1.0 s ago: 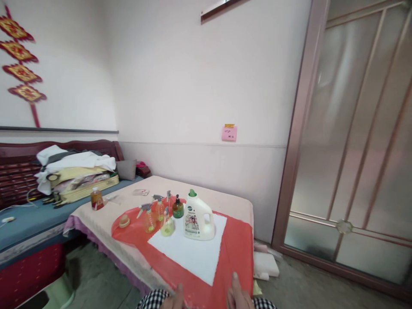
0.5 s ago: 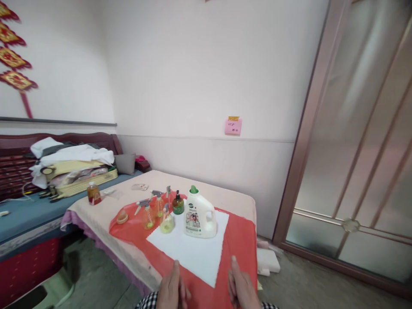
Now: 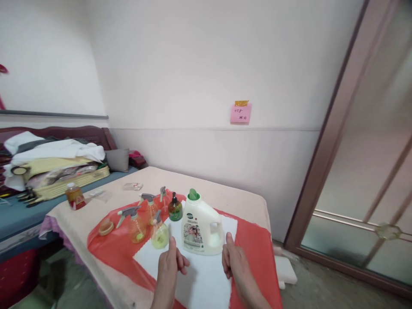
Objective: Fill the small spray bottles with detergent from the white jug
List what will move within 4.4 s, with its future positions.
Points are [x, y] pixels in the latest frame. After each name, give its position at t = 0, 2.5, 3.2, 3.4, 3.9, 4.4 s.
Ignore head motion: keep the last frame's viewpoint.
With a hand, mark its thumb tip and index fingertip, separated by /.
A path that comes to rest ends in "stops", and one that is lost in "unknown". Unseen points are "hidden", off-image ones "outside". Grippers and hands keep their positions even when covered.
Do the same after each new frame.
round yellow-green spray bottle body: [160, 236] [193, 265] [180, 255] [183, 255] [185, 262] [183, 259]
pink and grey spray head with tube: [157, 218] [156, 224] [154, 226] [158, 223] [158, 225] [142, 227]
left hand: [170, 237]/[182, 265] [161, 222]/[165, 221] [160, 224]/[162, 229] [164, 225]/[166, 228] [164, 228]/[168, 229] [149, 228]/[153, 229]
right hand: [227, 234]/[227, 267] [197, 282]/[199, 251] [196, 281]/[192, 252] [193, 278]/[193, 254] [182, 287]/[193, 250] [205, 241]/[212, 231]

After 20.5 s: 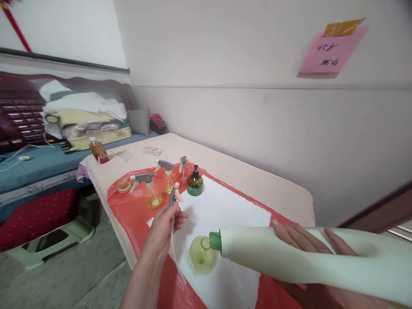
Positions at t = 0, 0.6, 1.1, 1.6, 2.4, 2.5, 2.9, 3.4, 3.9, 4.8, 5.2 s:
white detergent jug with green spout: [318, 260] [318, 260] [279, 235] [243, 217] stops
round yellow-green spray bottle body: [203, 255] [203, 255] [203, 255] [203, 255] [203, 254] [205, 255] [205, 251] [216, 243] [223, 245] [224, 247] [224, 262]
pink and grey spray head with tube: [175, 195] [175, 195] [176, 194] [176, 194] [161, 196] [150, 199] [164, 199] [187, 205] [189, 206] [191, 211] [196, 211]
left hand: [180, 201]/[179, 210] [179, 201]/[179, 210] [179, 202]/[180, 210] [179, 201]/[180, 210] [166, 198]/[167, 194] [156, 198]/[159, 195] [169, 199]/[171, 195] [194, 208]/[197, 204] [196, 208]/[202, 207] [198, 214]/[203, 209] [200, 216]/[205, 214]
right hand: [283, 261]/[275, 231] [278, 258]/[272, 231] [264, 242]/[283, 208] [247, 226]/[251, 211] [203, 267]/[212, 237] [205, 269]/[212, 238] [207, 267]/[213, 234] [214, 260]/[226, 232] [218, 262]/[228, 229] [217, 263]/[229, 230] [240, 255]/[216, 240]

